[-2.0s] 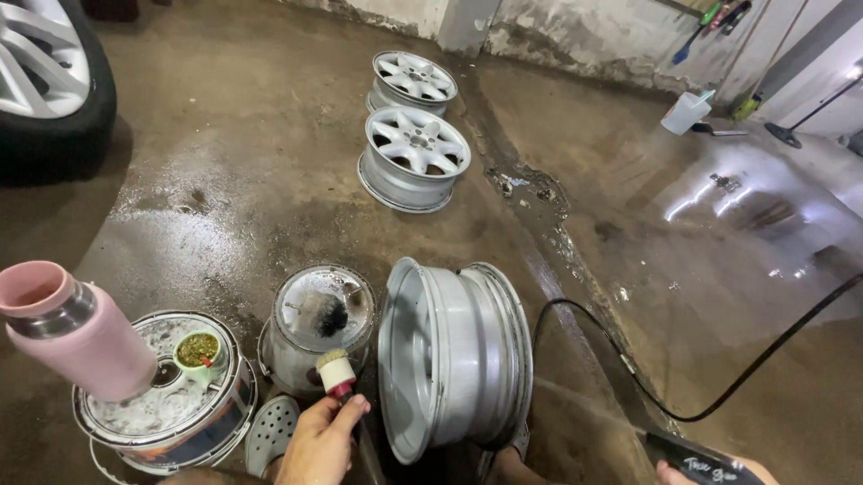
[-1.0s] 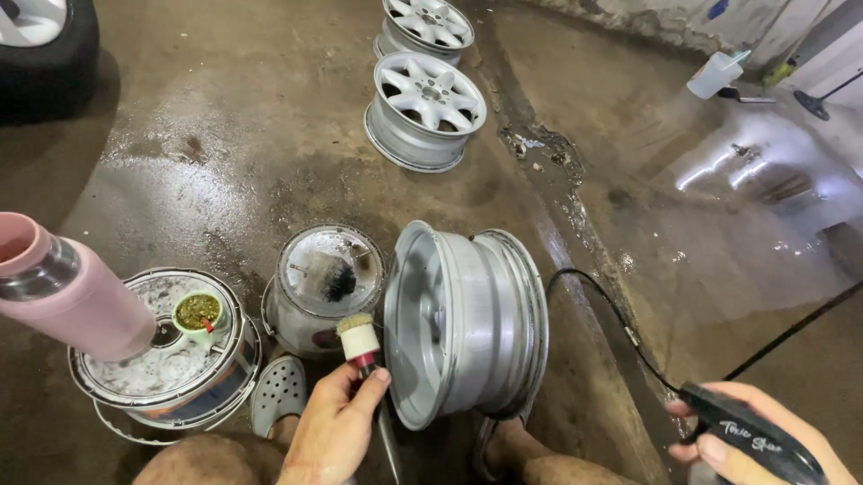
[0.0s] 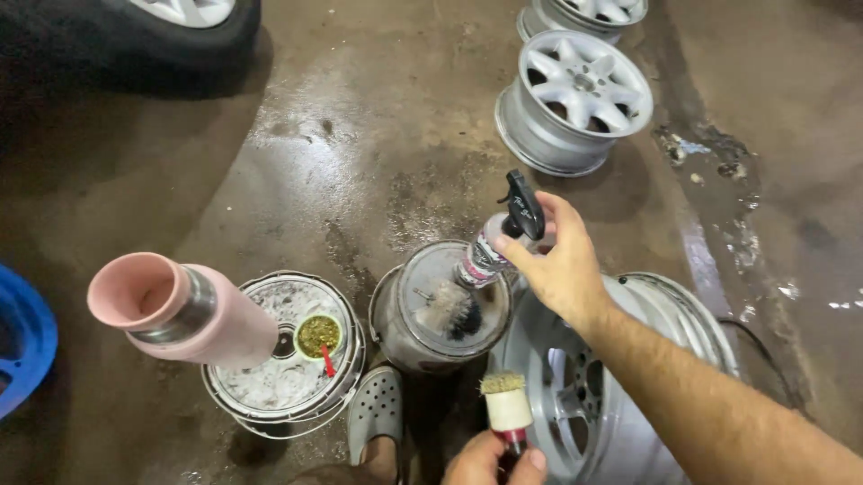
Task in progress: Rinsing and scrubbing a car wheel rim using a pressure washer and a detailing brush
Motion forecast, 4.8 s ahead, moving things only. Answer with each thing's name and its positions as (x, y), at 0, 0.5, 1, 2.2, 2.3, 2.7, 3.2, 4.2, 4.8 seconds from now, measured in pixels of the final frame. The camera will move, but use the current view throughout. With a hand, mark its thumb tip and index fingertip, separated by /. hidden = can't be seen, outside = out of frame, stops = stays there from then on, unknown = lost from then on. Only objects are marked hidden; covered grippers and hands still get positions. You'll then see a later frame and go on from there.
silver alloy wheel rim: (610, 391) (610, 391) (610, 391) (618, 354) (615, 348) (610, 349) (608, 359) (609, 360) (606, 366)
long-handled round detailing brush: (516, 458) outside outside (717, 400) (702, 371) (697, 347) (696, 358) (695, 371) (678, 276)
right hand: (502, 241)/(536, 200) outside outside (670, 384)/(669, 385) (657, 354)/(655, 356) (650, 334)/(651, 340) (653, 338)/(651, 347) (648, 345)/(658, 356) (640, 272)/(646, 282)

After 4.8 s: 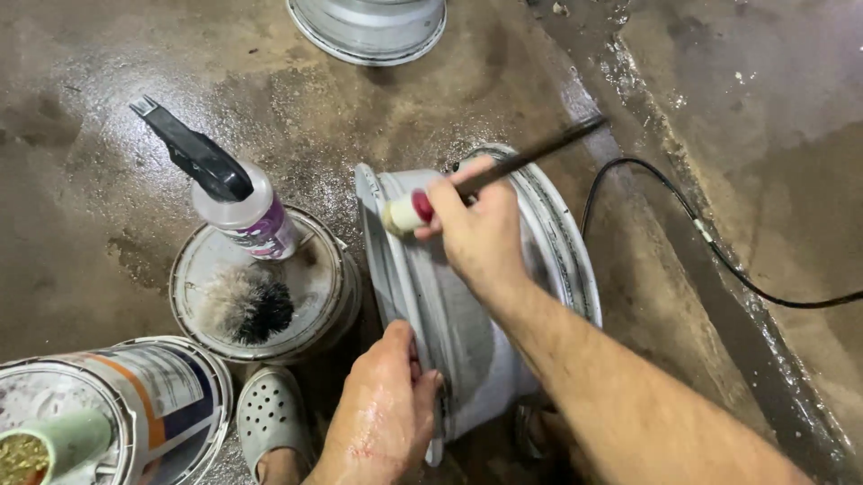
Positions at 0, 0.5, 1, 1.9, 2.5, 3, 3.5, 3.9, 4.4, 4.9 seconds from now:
silver alloy wheel rim: (472, 296) (472, 301) (474, 292) (454, 294) (462, 300) (464, 292) (471, 292) (480, 294) (485, 288) (483, 287)
long-handled round detailing brush: (485, 176) (482, 166) (499, 174) (508, 391) (531, 259) (540, 340) (537, 319) (526, 285) (540, 328) (539, 327)
left hand: (428, 374)/(416, 361) (432, 377)/(414, 366) (434, 371)/(434, 346) (369, 255)/(408, 339) (381, 254)/(414, 340) (383, 250)/(413, 343) (402, 255)/(418, 366) (406, 266)/(426, 354) (399, 263)/(425, 335) (410, 264)/(428, 358)
right hand: (438, 189)/(450, 200) (435, 184)/(450, 196) (447, 198)/(464, 205) (429, 342)/(467, 366) (467, 260)/(485, 281) (473, 317)/(491, 334) (476, 304)/(494, 320) (471, 279)/(489, 289) (476, 316)/(494, 328) (474, 310)/(491, 327)

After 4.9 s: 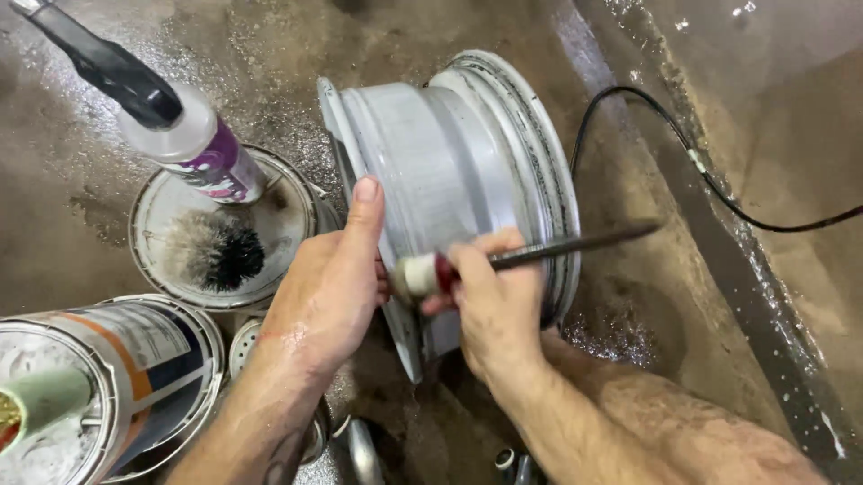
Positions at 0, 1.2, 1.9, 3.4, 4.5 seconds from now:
silver alloy wheel rim: (450, 209) (432, 191) (416, 175) (443, 199) (447, 197)
long-handled round detailing brush: (518, 255) (524, 297) (508, 302) (516, 327) (498, 357)
left hand: (365, 187)/(397, 292) (381, 232)/(370, 237) (377, 257)/(370, 240) (385, 245)/(379, 253) (392, 268)/(383, 273)
right hand: (449, 242)/(467, 258) (441, 272)/(440, 241) (423, 286)/(428, 275) (424, 288)/(435, 285) (422, 317)/(427, 311)

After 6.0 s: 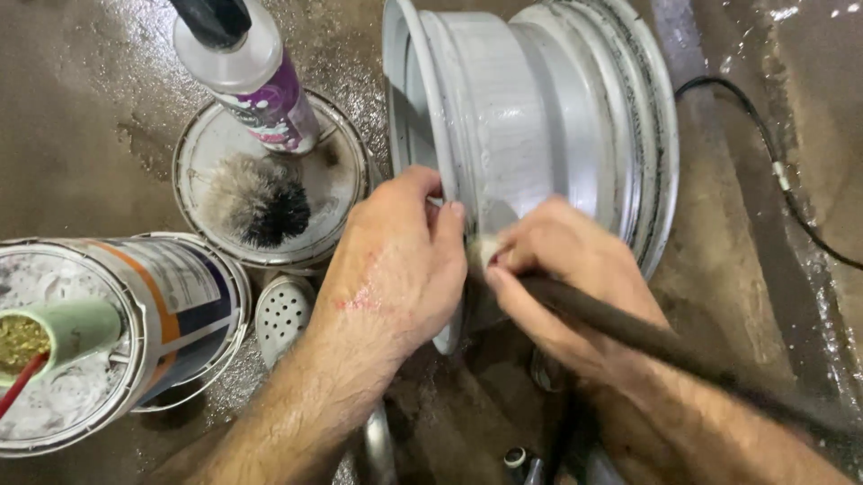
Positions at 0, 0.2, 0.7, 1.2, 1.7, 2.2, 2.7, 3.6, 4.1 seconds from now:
silver alloy wheel rim: (529, 162) (528, 174) (545, 179) (560, 298) (537, 303) (524, 298) (485, 289) (501, 289) (527, 289)
long-handled round detailing brush: (634, 334) (793, 212) (802, 201) (794, 325) (770, 306) (728, 209) (607, 138) (594, 207) (593, 207)
left hand: (454, 207)/(446, 204) (465, 218)/(445, 221) (483, 204)/(460, 239) (497, 231)/(461, 266) (464, 206)/(448, 242) (435, 264)/(445, 256) (433, 293)/(436, 281) (432, 299)/(430, 292) (430, 292)/(431, 284)
right hand: (501, 264)/(512, 266) (716, 179)/(717, 196) (737, 178)/(723, 219) (767, 269)/(753, 327) (742, 255)/(706, 312) (648, 169)/(593, 216) (495, 180)/(504, 172) (470, 236)/(501, 243) (457, 262)/(489, 276)

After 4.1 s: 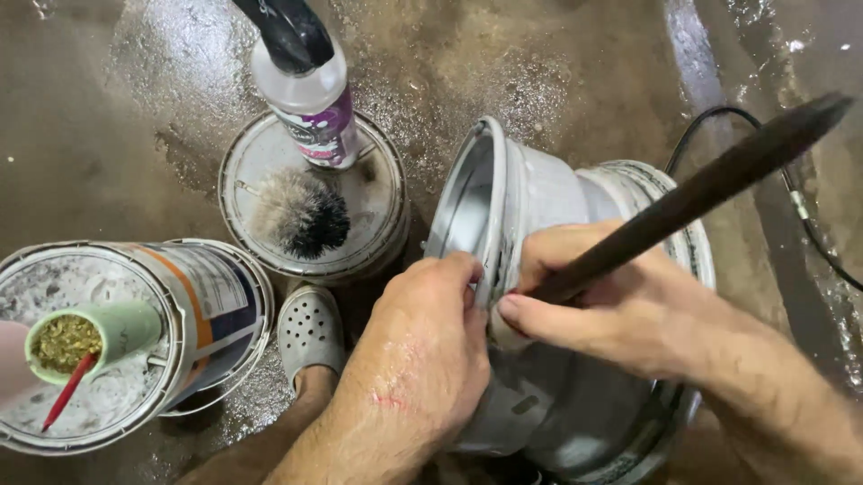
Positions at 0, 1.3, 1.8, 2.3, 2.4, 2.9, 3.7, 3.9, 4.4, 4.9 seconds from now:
silver alloy wheel rim: (569, 310) (570, 324) (561, 314) (566, 313) (566, 312) (558, 309) (565, 281) (564, 279) (567, 271) (563, 279)
long-handled round detailing brush: (645, 232) (642, 180) (686, 214) (664, 262) (665, 270) (660, 270) (642, 381) (651, 354) (661, 346) (661, 321)
left hand: (471, 310)/(472, 302) (465, 335)/(461, 335) (461, 336)/(460, 330) (470, 316)/(468, 317) (468, 317)/(467, 314) (457, 310)/(469, 313) (457, 322)/(486, 261) (458, 328)/(480, 270) (463, 327)/(482, 254) (466, 329)/(479, 251)
right hand: (506, 281)/(537, 296) (518, 243)/(524, 241) (519, 246)/(535, 246) (518, 302)/(521, 292) (524, 276)/(532, 269) (519, 275)/(528, 266) (508, 332)/(515, 319) (514, 331)/(520, 322) (518, 332)/(521, 311) (522, 305)/(523, 292)

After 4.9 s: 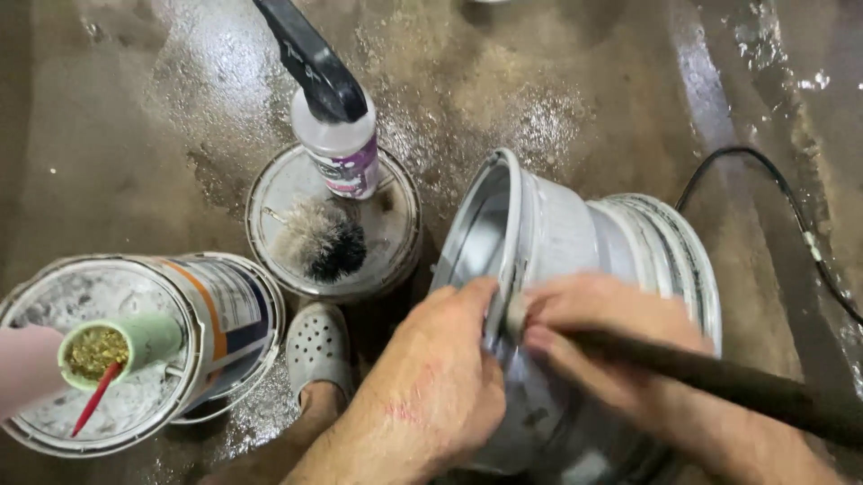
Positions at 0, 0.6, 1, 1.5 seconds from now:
silver alloy wheel rim: (574, 313) (577, 313) (577, 334) (594, 318)
long-handled round detailing brush: (667, 364) (654, 412) (644, 364) (636, 387)
left hand: (479, 356)/(494, 280) (477, 373)/(486, 332) (464, 360)/(482, 346) (482, 341)/(497, 316)
right hand: (535, 338)/(536, 326) (525, 364)/(526, 358) (530, 337)/(537, 332) (533, 366)/(559, 359)

